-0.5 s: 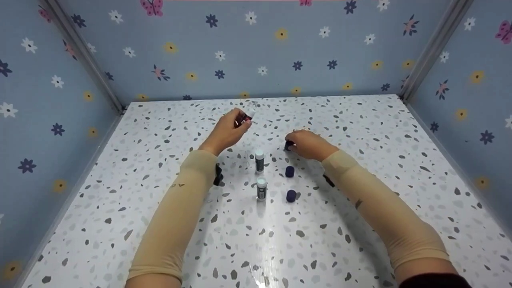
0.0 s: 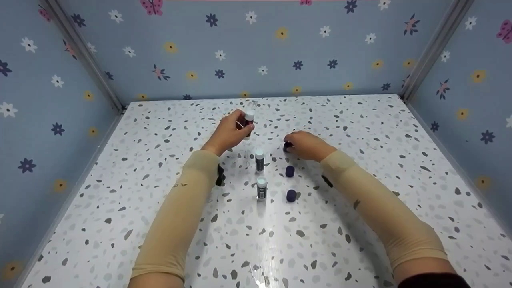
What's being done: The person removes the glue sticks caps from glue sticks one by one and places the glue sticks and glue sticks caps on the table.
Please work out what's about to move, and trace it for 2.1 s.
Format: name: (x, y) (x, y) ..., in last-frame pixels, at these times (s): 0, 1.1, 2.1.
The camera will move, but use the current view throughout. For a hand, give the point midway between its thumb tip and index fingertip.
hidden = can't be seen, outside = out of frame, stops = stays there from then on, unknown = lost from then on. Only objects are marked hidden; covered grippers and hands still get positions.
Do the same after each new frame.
uncapped glue stick with white top: (249, 122) (256, 131) (258, 136)
left hand: (246, 120) (253, 128) (254, 133)
right hand: (281, 144) (284, 141) (296, 140)

